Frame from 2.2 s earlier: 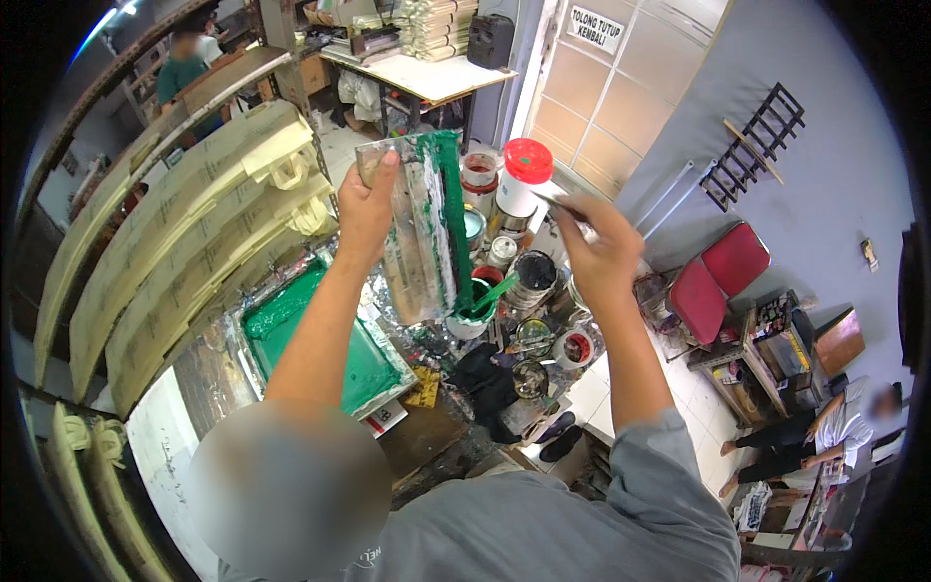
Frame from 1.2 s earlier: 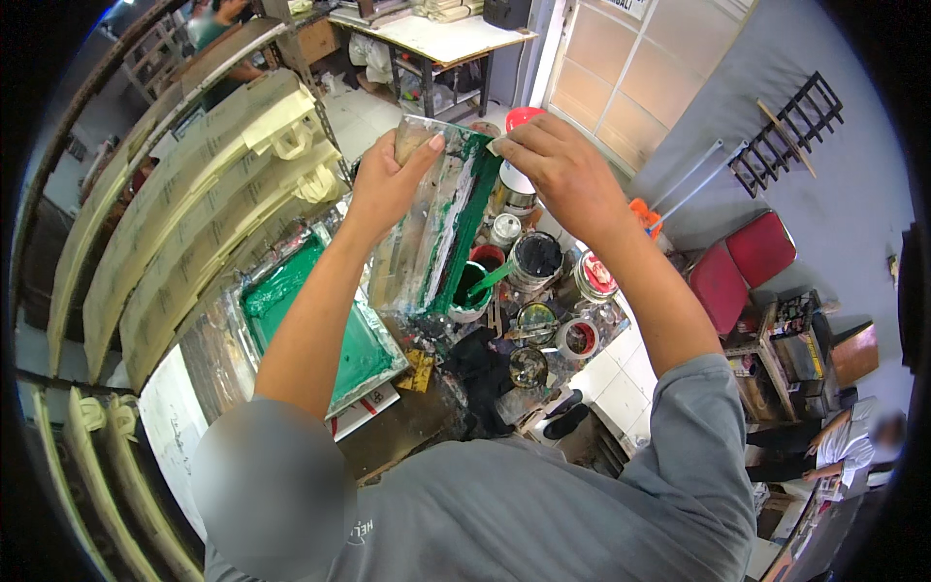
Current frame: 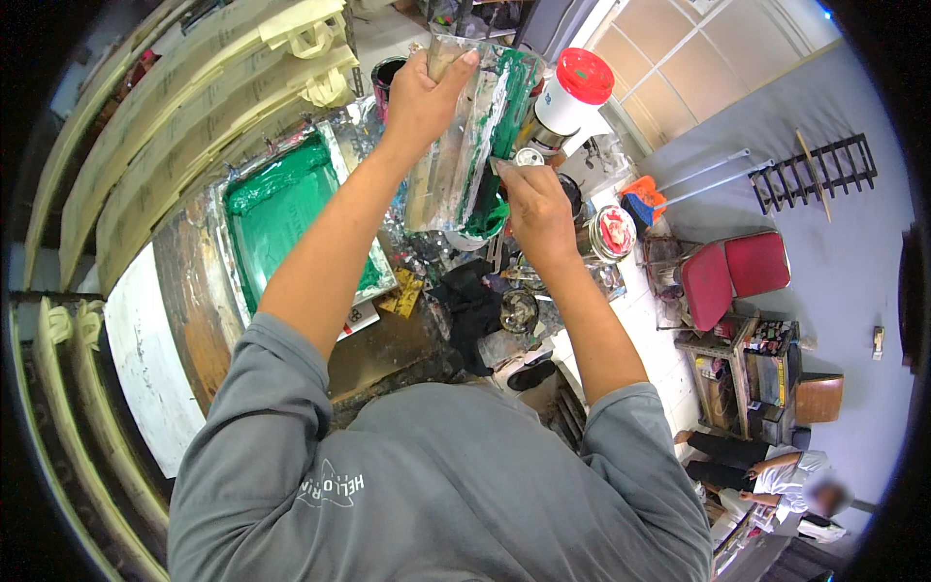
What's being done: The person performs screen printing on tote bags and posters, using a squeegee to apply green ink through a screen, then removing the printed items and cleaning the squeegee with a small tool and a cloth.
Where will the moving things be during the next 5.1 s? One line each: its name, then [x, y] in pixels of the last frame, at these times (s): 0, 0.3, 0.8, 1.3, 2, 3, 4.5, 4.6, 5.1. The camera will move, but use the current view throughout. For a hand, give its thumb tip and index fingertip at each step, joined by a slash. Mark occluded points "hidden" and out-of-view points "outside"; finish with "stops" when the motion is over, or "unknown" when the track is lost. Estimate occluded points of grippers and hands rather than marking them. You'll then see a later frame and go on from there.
green-inked squeegee: [465, 141] [460, 134] [454, 111] [448, 114] [449, 114] [451, 132] [432, 114] [431, 114] [422, 100]
small scraper card: [498, 166] [489, 180] [473, 223] [482, 217] [488, 240] [548, 70] [479, 236] [478, 240] [501, 240]
left hand: [477, 59]/[461, 71] [468, 52]/[451, 66] [443, 38]/[411, 34] [435, 26]/[426, 24] [432, 27]/[426, 36] [450, 44]/[447, 54] [411, 29]/[409, 27] [404, 29]/[402, 29] [353, 28]/[381, 34]
right hand: [513, 187]/[500, 165] [503, 200]/[489, 177] [490, 233]/[480, 217] [490, 234]/[482, 219] [507, 258]/[493, 242] [567, 96]/[570, 76] [494, 256]/[483, 239] [494, 261]/[482, 245] [515, 250]/[511, 237]

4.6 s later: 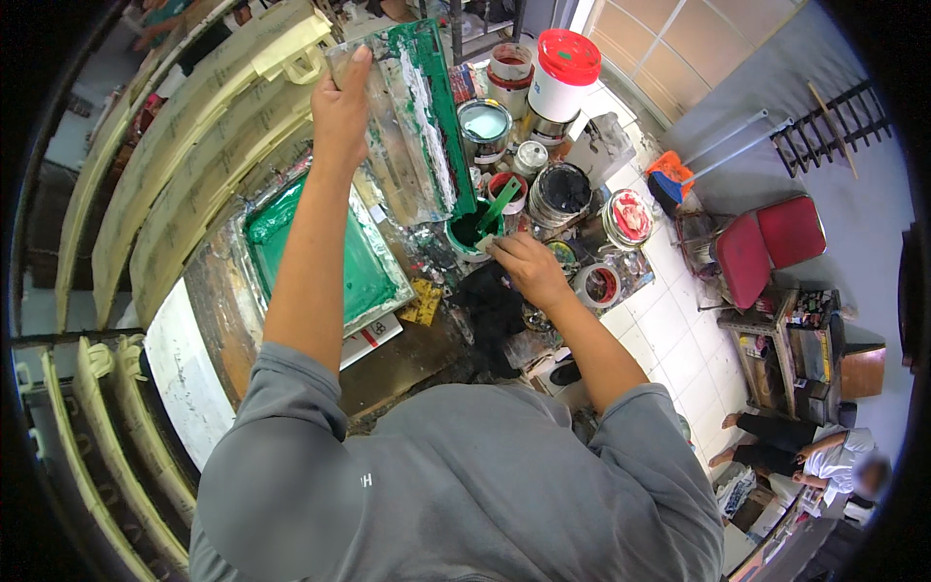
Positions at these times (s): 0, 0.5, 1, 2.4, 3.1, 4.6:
green-inked squeegee: [410, 127] [403, 113] [370, 167] [401, 132] [319, 157] [336, 163]
small scraper card: [487, 243] [506, 241] [492, 233] [443, 178] [490, 229] [473, 186]
left hand: [363, 50]/[365, 49] [318, 58]/[349, 56] [230, 95]/[329, 100] [337, 68]/[398, 97] [194, 108]/[281, 95] [196, 95]/[267, 98]
right hand: [506, 262]/[491, 248] [523, 249]/[516, 237] [505, 238]/[504, 230] [460, 169]/[446, 160] [502, 250]/[492, 233] [489, 188]/[484, 174]

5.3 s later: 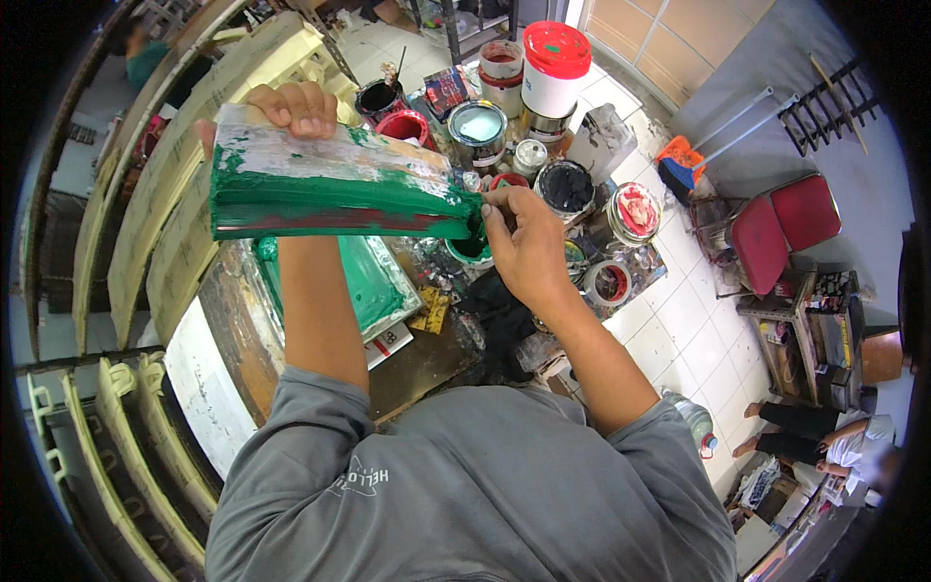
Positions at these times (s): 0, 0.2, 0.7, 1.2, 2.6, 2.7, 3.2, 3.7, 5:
green-inked squeegee: [342, 180] [349, 174] [385, 174] [391, 145] [335, 187] [342, 189] [391, 179] [269, 243] [223, 352]
small scraper card: [477, 208] [477, 207] [468, 193] [443, 172] [502, 231] [478, 224] [448, 211] [500, 233] [385, 288]
left hand: [200, 138]/[274, 122] [209, 120]/[299, 116] [284, 110]/[378, 118] [296, 100]/[375, 113] [202, 149]/[283, 139] [211, 150]/[287, 139] [324, 102]/[367, 125] [180, 212]/[234, 198] [154, 355]/[169, 355]
right hand: [493, 209]/[494, 199] [491, 206]/[491, 204] [484, 192]/[482, 189] [483, 160]/[468, 159] [521, 239]/[511, 226] [498, 227]/[493, 216] [462, 199]/[452, 198] [521, 238]/[510, 220] [402, 287]/[394, 280]

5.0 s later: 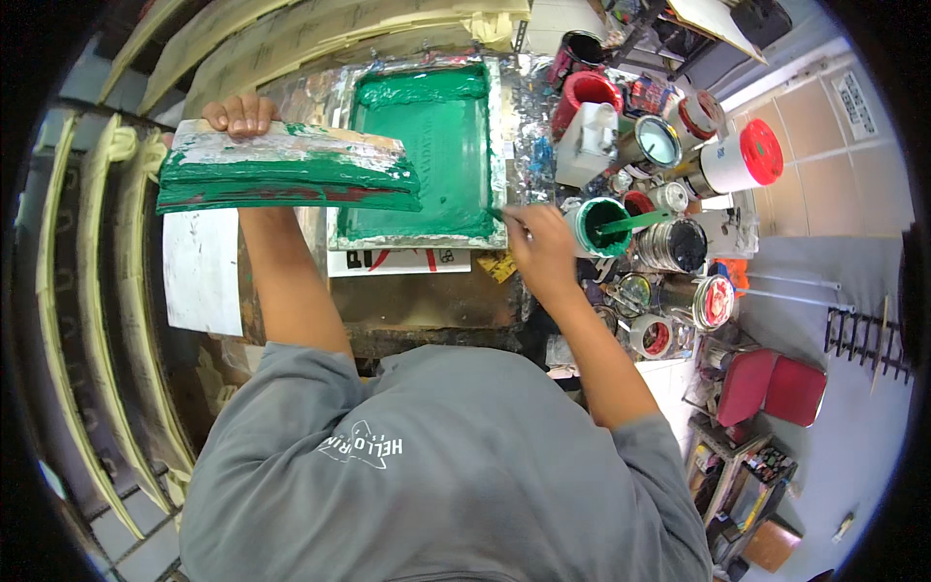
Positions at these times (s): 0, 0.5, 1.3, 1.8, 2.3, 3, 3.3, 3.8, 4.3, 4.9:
green-inked squeegee: [288, 166] [222, 248] [287, 196] [384, 144] [433, 129] [470, 90] [469, 86] [446, 110] [448, 115] [454, 116]
small scraper card: [499, 214] [456, 196] [597, 232] [621, 247] [632, 268] [603, 183] [606, 190] [596, 209] [567, 214] [558, 208]
left hand: [198, 121]/[218, 131] [130, 247]/[163, 231] [170, 159]/[212, 155] [268, 64]/[325, 75] [338, 26]/[375, 40] [318, 46]/[387, 8] [305, 46]/[381, 13] [292, 45]/[372, 39] [273, 43]/[387, 39] [276, 41]/[400, 43]
right hand: [515, 224]/[513, 213] [464, 199]/[460, 194] [608, 240]/[607, 233] [622, 272]/[623, 248] [640, 289]/[635, 271] [617, 197]/[610, 190] [621, 205]/[616, 197] [614, 221]/[612, 213] [580, 226]/[581, 223] [572, 216]/[572, 215]

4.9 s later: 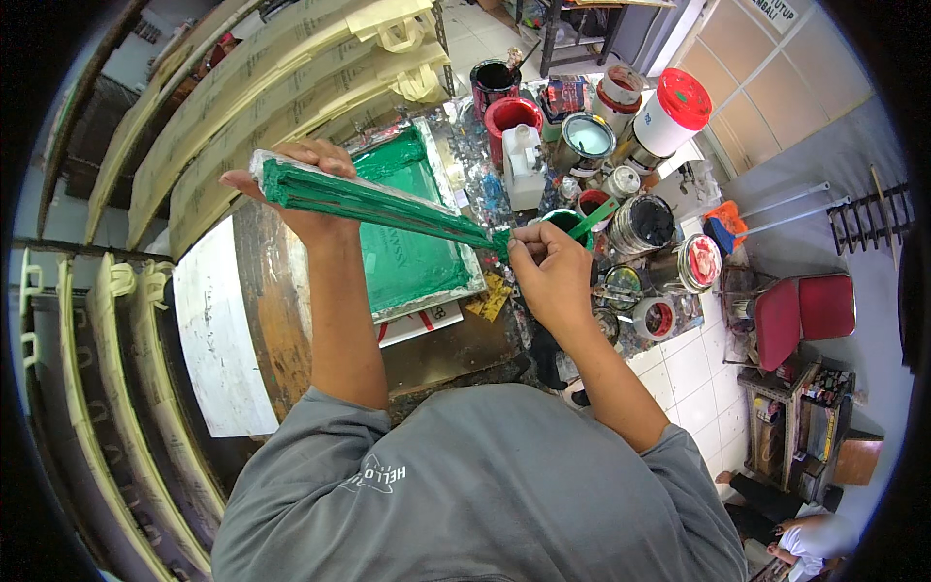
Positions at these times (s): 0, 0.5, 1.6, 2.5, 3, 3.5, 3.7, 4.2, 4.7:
green-inked squeegee: [375, 204] [403, 190] [384, 218] [371, 164] [411, 68] [486, 105] [485, 104] [498, 94] [483, 87]
small scraper card: [502, 242] [493, 236] [582, 258] [631, 294] [643, 303] [644, 329] [638, 320] [638, 329] [627, 307]
left hand: [219, 191]/[308, 163] [303, 160]/[373, 145] [281, 156]/[337, 162] [247, 127]/[298, 106] [319, 66]/[346, 52] [418, 75]/[443, 77] [429, 78]/[447, 83] [460, 70]/[458, 79] [404, 106]/[425, 115]
right hand: [516, 244]/[518, 242] [511, 233]/[506, 227] [595, 288]/[583, 268] [639, 303]/[640, 298] [653, 312]/[653, 308] [650, 338]/[653, 335] [647, 327]/[649, 326] [647, 335]/[648, 333] [635, 317]/[640, 312]

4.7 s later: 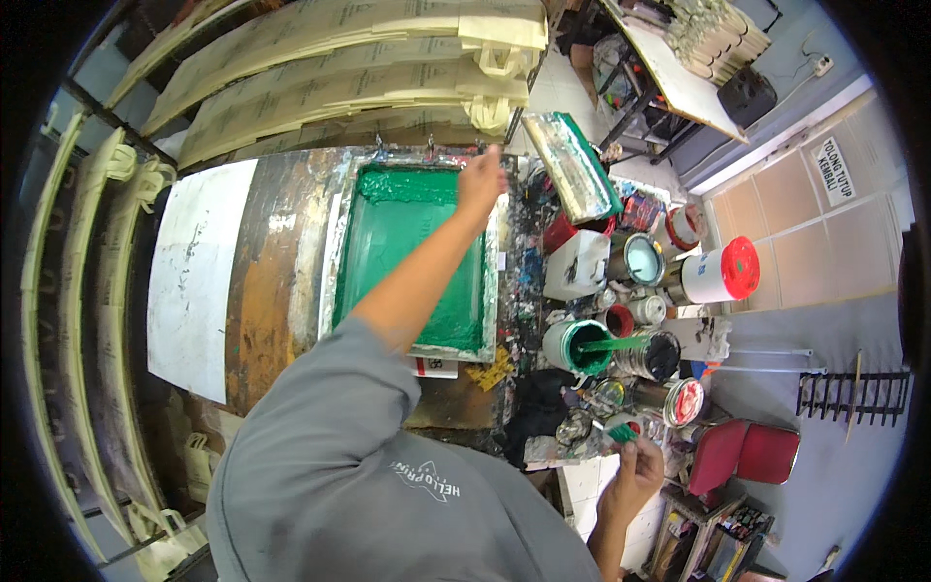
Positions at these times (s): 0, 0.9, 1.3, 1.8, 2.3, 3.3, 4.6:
small scraper card: [621, 434] [574, 443] [622, 434] [428, 392] [229, 431] hidden hidden
left hand: [492, 146]/[504, 163] [290, 317]/[298, 321] [268, 331]/[278, 341] [306, 458]/[317, 460] [305, 476]/[316, 474] [286, 318]/[288, 322] [301, 317]/[297, 330]
right hand: [626, 445]/[630, 441] [574, 455]/[573, 451] [623, 443]/[621, 439] [439, 394]/[439, 386] [234, 431]/[224, 428] [480, 124]/[502, 134] [492, 158]/[502, 150]

